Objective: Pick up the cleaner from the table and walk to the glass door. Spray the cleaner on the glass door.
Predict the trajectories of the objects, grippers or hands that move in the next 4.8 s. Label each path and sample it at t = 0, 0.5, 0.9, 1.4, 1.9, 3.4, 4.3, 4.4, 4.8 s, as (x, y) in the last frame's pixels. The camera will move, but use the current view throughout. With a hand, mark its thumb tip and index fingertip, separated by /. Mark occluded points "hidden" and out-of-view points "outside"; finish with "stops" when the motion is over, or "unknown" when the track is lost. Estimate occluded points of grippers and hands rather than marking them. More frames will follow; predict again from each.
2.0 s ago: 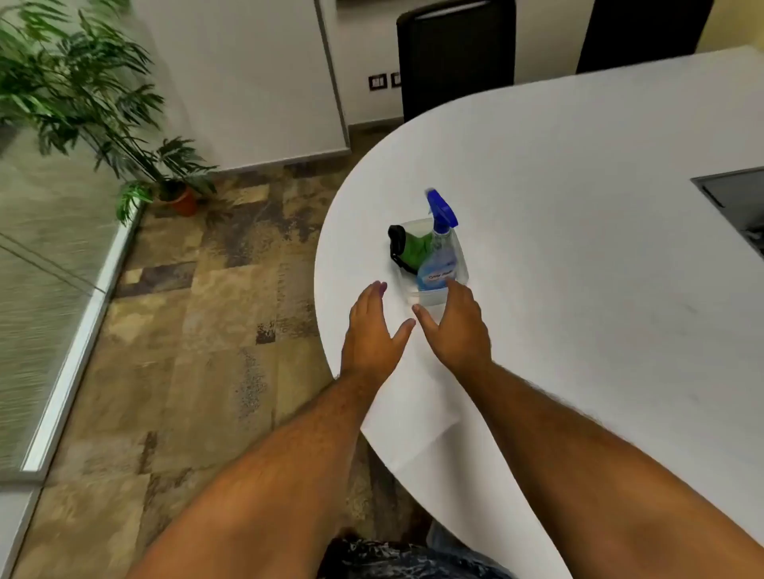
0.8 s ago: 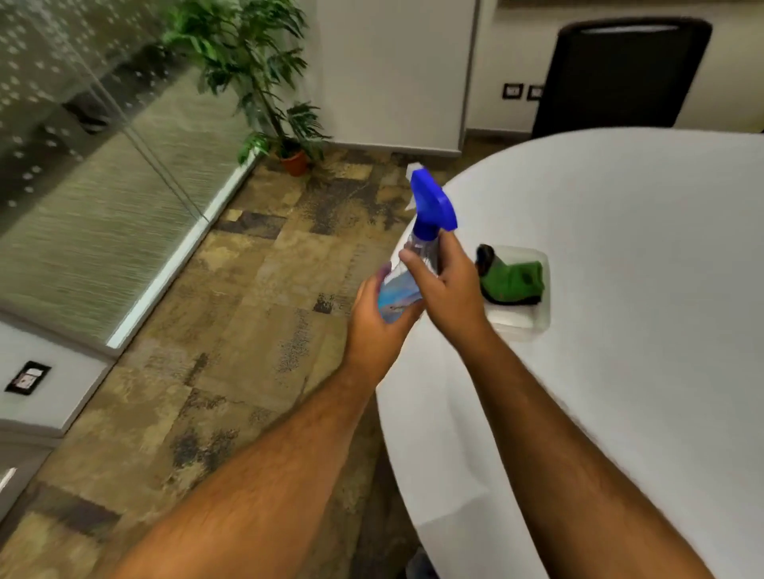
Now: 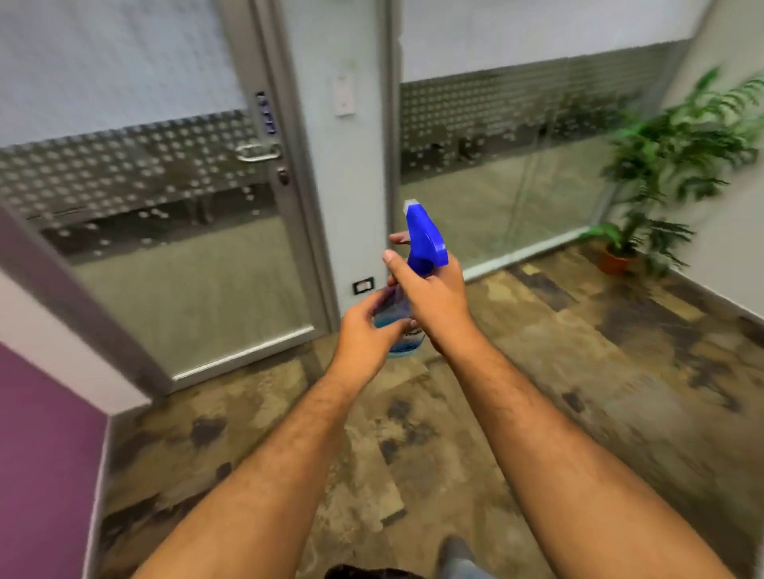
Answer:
spray bottle with blue trigger head: (409, 286) (250, 166) (182, 120) (94, 65) outside (10, 35) (79, 94) (103, 111) (229, 200)
left hand: (413, 326)/(400, 288) (264, 199)/(242, 179) (189, 137)/(177, 124) (102, 81)/(91, 62) outside (24, 50)/(11, 31) (85, 115)/(71, 93) (104, 127)/(91, 106) (224, 219)/(226, 199)
right hand: (388, 256)/(393, 242) (214, 104)/(220, 111) (142, 45)/(151, 59) outside/(57, 0) outside outside (54, 83)/(67, 76) (76, 99)/(90, 91) (200, 185)/(214, 182)

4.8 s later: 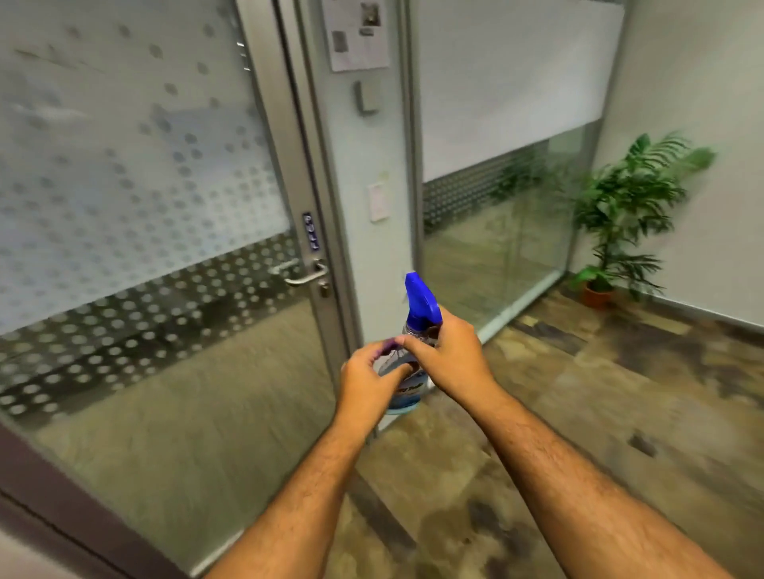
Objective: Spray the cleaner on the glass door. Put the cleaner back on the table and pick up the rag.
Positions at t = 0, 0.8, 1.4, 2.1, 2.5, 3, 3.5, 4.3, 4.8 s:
spray bottle with blue trigger head: (413, 346) outside outside outside outside outside stops
left hand: (408, 370)/(403, 345) outside outside outside outside outside outside outside outside
right hand: (395, 339)/(413, 331) outside outside outside outside outside outside outside outside

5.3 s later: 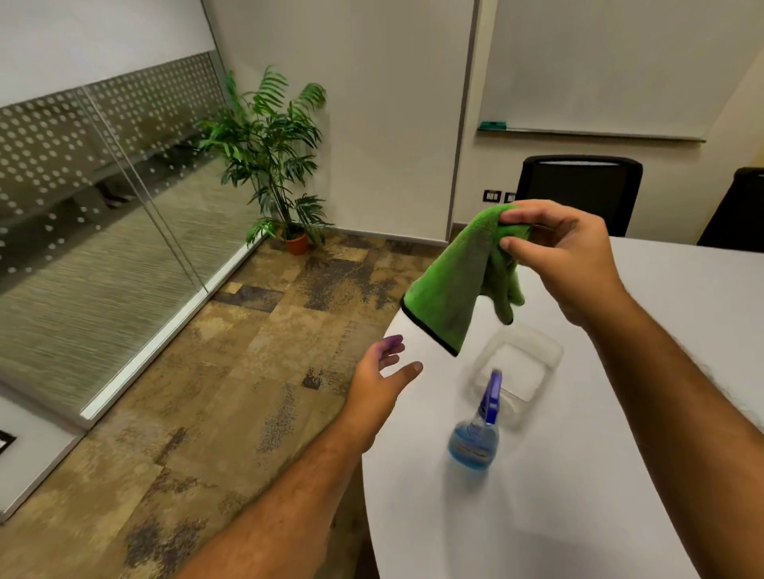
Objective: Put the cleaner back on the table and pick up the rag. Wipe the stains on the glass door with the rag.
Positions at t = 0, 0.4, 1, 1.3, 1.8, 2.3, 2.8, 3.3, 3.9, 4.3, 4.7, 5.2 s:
green rag with black trim: (466, 275) (276, 323) outside outside outside hidden hidden hidden hidden hidden hidden hidden
left hand: (420, 364)/(398, 336) (233, 350)/(230, 342) outside outside outside unknown
right hand: (497, 245)/(495, 219) (294, 277)/(271, 253) outside outside outside unknown

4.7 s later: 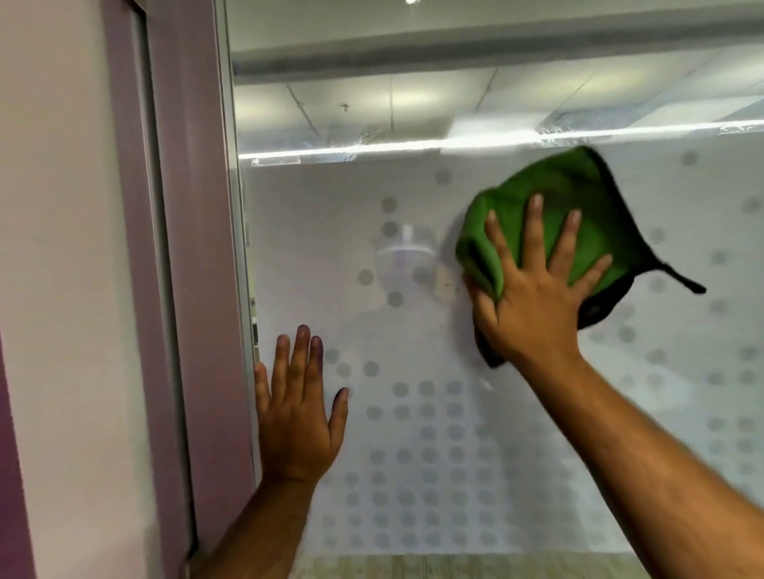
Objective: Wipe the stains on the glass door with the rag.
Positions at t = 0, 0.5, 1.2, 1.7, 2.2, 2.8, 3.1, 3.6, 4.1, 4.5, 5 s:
green rag with black trim: (555, 239) (338, 191) (553, 227) (451, 442) (686, 338) (568, 95) (301, 177) (617, 159) (452, 511) (671, 450) (391, 455)
left hand: (339, 384)/(308, 336) (321, 391)/(303, 346) (343, 417)/(316, 370) (349, 426)/(323, 380) (366, 443)/(337, 390) (351, 327)/(323, 275) (336, 340)/(307, 301) (344, 353)/(311, 305) (350, 406)/(331, 364) (364, 443)/(340, 398) (303, 476)/(316, 418)
right hand: (470, 282)/(491, 222) (292, 268)/(292, 209) (477, 271)/(494, 207) (422, 503)/(407, 432) (584, 360)/(628, 294) (471, 90)/(512, 50) (261, 244)/(252, 187) (532, 203)/(556, 136) outside/(411, 501) (571, 440)/(623, 392) (332, 527)/(334, 454)

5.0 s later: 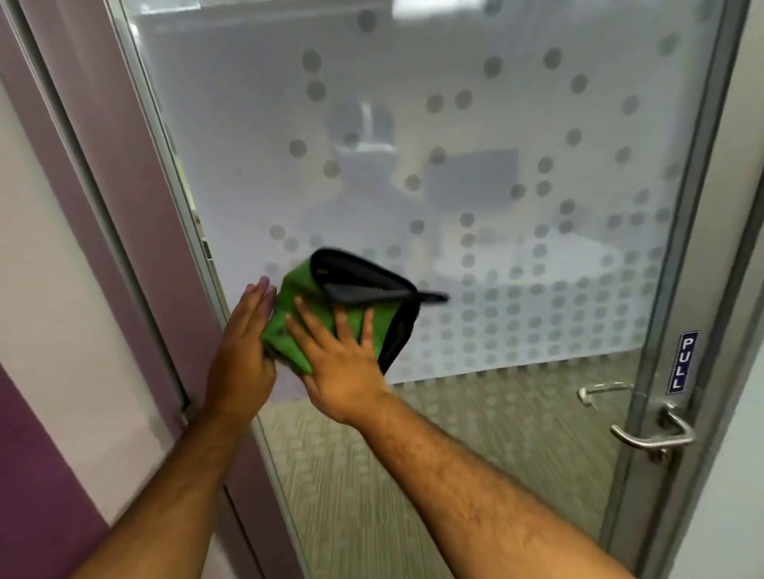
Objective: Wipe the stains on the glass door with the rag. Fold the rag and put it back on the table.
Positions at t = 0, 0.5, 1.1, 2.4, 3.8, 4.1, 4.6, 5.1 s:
green rag with black trim: (343, 313) (540, 340) (418, 359) outside hidden hidden hidden hidden
left hand: (268, 337)/(270, 288) (317, 382)/(318, 331) (345, 332)/(383, 356) outside unknown
right hand: (298, 369)/(292, 316) (476, 358)/(515, 322) (453, 319)/(422, 329) outside unknown

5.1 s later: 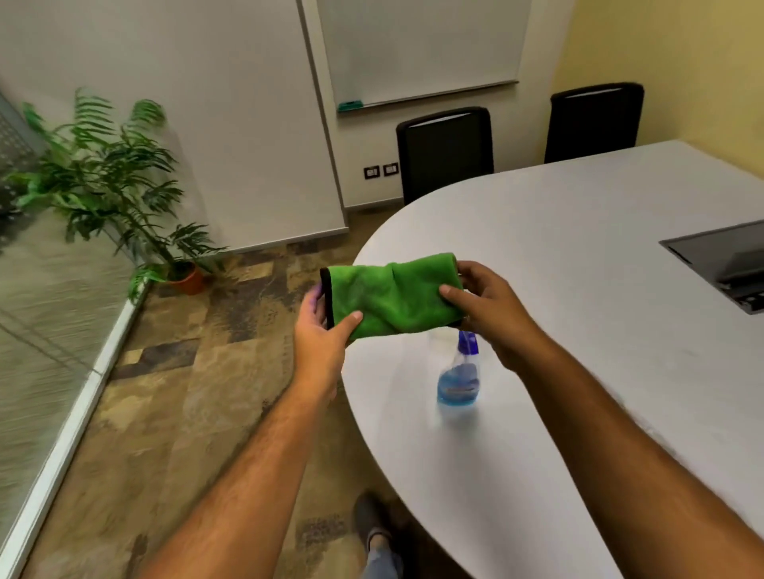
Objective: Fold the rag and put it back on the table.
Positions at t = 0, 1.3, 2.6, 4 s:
spray bottle with blue trigger head: (462, 370) (462, 370) (462, 370) (444, 305)
green rag with black trim: (393, 296) (450, 259) (426, 280) (426, 280)
left hand: (361, 313)/(331, 281) (442, 282)/(431, 273) (430, 356)/(442, 322) (443, 324)/(434, 308)
right hand: (448, 283)/(446, 267) (493, 296)/(488, 277) (486, 352)/(469, 336) (448, 320)/(445, 304)

